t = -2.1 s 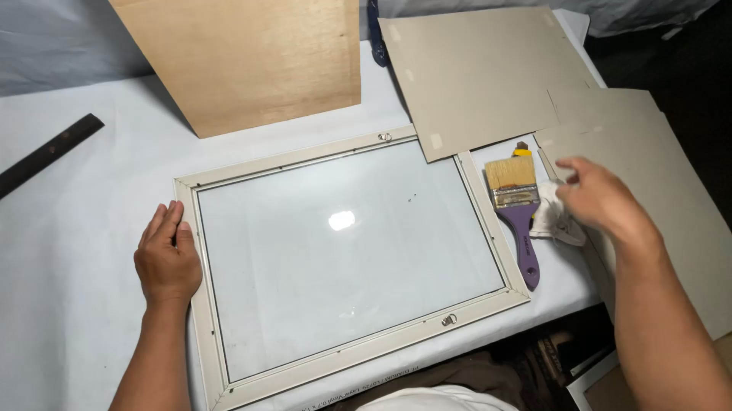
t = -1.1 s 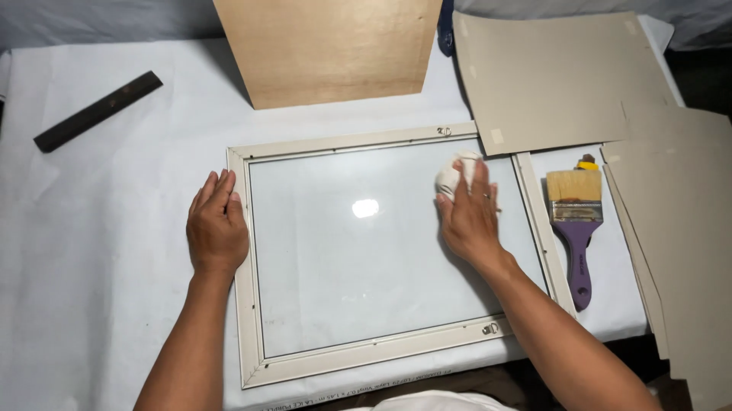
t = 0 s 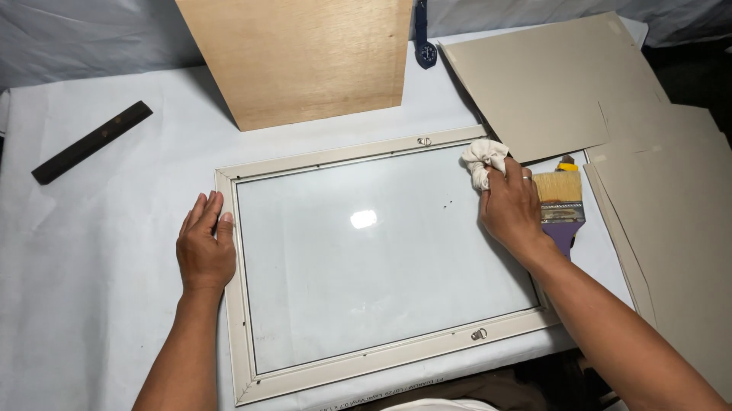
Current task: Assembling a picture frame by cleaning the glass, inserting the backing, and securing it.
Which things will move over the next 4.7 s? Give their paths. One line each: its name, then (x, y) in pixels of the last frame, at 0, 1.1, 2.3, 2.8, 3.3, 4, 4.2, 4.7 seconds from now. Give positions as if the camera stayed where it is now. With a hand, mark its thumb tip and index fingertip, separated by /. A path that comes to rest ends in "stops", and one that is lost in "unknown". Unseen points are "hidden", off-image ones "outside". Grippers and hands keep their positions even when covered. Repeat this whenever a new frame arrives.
white cleaning cloth: (484, 161) (445, 179) (471, 193) (276, 260) (496, 149) (264, 292) (412, 242) (285, 315)
right hand: (487, 189)/(489, 173) (440, 186)/(452, 162) (471, 202)/(479, 180) (290, 278)/(271, 251) (500, 155)/(509, 138) (274, 307)/(264, 290) (422, 260)/(415, 235) (294, 343)/(280, 313)

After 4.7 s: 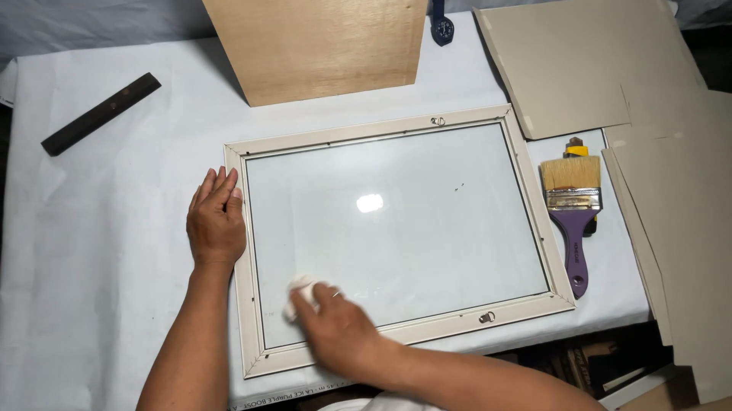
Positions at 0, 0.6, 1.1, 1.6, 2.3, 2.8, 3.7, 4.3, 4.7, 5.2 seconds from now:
white cleaning cloth: (299, 293) (494, 152) (275, 178) (255, 243) (505, 239) (265, 238) (252, 166) (491, 131) (518, 256) (357, 320)
right hand: (307, 320)/(294, 291) (490, 167)/(501, 144) (284, 198)/(274, 178) (273, 252)/(256, 244) (508, 263)/(504, 237) (279, 261)/(266, 244) (258, 192)/(252, 179) (493, 144)/(497, 129) (537, 286)/(520, 257) (375, 329)/(355, 331)

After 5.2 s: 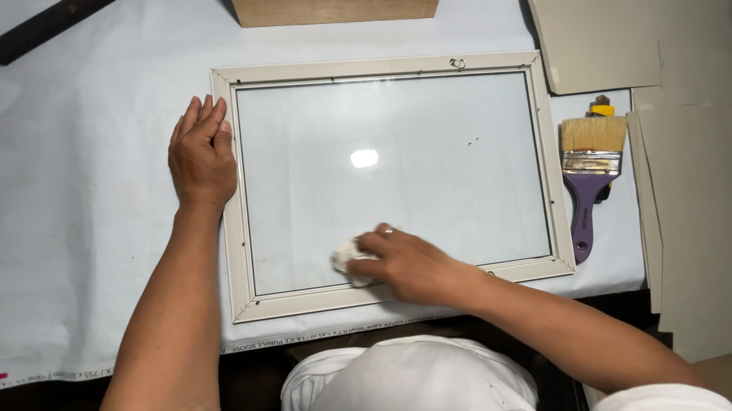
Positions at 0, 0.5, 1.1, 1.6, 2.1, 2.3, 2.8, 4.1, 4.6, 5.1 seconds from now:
white cleaning cloth: (351, 259) (447, 241) (289, 237) (495, 199) (321, 194) (255, 198) (495, 176) (327, 159) (380, 96) (412, 82)
right hand: (369, 269)/(349, 269) (473, 245)/(449, 251) (300, 247)/(284, 251) (503, 208)/(498, 220) (314, 212)/(314, 210) (251, 215)/(253, 212) (504, 181)/(499, 190) (323, 171)/(319, 173) (388, 117)/(373, 101) (404, 108)/(411, 82)

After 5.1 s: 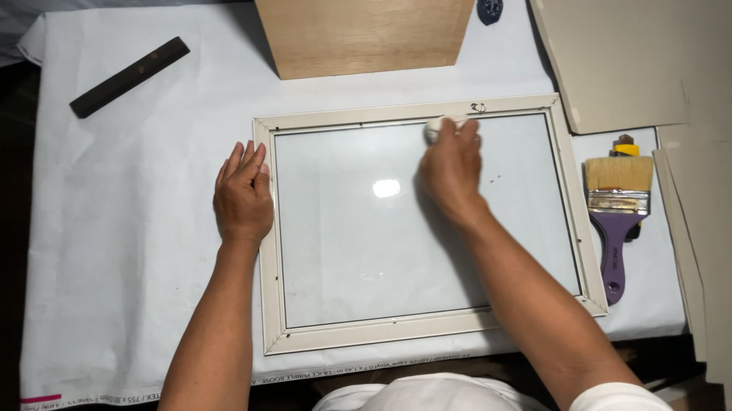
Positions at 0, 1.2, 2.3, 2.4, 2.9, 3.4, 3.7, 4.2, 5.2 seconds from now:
white cleaning cloth: (441, 128) (284, 153) (525, 154) (531, 190) (475, 261) (329, 277) (525, 273) (308, 241) (302, 184)
right hand: (434, 152)/(441, 128) (292, 178)/(284, 148) (536, 156)/(533, 138) (540, 191)/(536, 175) (476, 254)/(479, 260) (350, 289)/(322, 279) (544, 284)/(520, 276) (315, 259)/(297, 247) (307, 211)/(292, 185)

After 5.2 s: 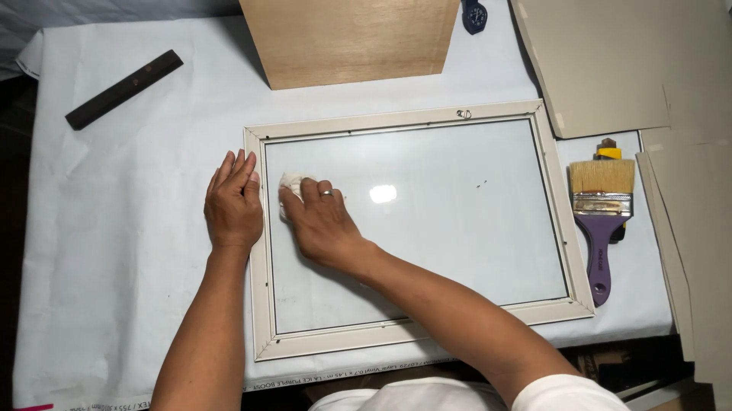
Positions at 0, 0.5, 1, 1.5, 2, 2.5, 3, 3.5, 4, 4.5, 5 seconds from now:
white cleaning cloth: (292, 188) (508, 141) (276, 149) (286, 296) (285, 160) (418, 156) (513, 185) (320, 182) (315, 160) (513, 165) (408, 223)
left hand: (254, 174)/(253, 152) (255, 173)/(254, 151) (253, 175)/(251, 152) (247, 175)/(253, 157) (253, 176)/(252, 153) (257, 175)/(257, 153) (250, 169)/(237, 140) (320, 177)/(306, 154) (318, 157)/(307, 145) (511, 175)/(522, 152) (410, 233)/(417, 194)
right hand: (296, 215)/(282, 191) (505, 154)/(506, 134) (276, 165)/(274, 157) (309, 319)/(278, 301) (284, 174)/(283, 165) (429, 169)/(421, 155) (535, 179)/(528, 161) (483, 181)/(491, 160) (535, 145)/(537, 126) (544, 154)/(544, 127) (530, 156)/(542, 128)

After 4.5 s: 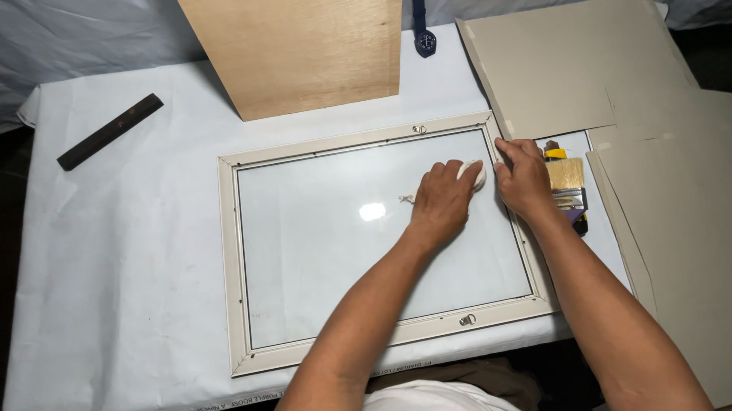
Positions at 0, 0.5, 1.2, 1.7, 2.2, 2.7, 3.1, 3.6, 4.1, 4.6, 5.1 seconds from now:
white cleaning cloth: (469, 178) (364, 239) (387, 234) (380, 226) (274, 209) (305, 182) (434, 237) (358, 192) (445, 176) (474, 148) (493, 193)
left hand: (468, 188)/(476, 166) (366, 249)/(369, 211) (363, 273)/(369, 269) (381, 237)/(361, 215) (280, 219)/(262, 203) (314, 188)/(305, 169) (442, 248)/(442, 229) (369, 197)/(361, 181) (438, 201)/(447, 159) (462, 164)/(478, 142) (466, 210)/(492, 197)
right hand: (500, 167)/(498, 141) (482, 169)/(489, 142) (407, 251)/(407, 257) (394, 226)/(405, 227) (380, 212)/(386, 198) (485, 187)/(501, 164) (504, 184)/(505, 163) (507, 197)/(502, 170) (513, 203)/(499, 171) (516, 203)/(508, 168) (523, 206)/(518, 167)

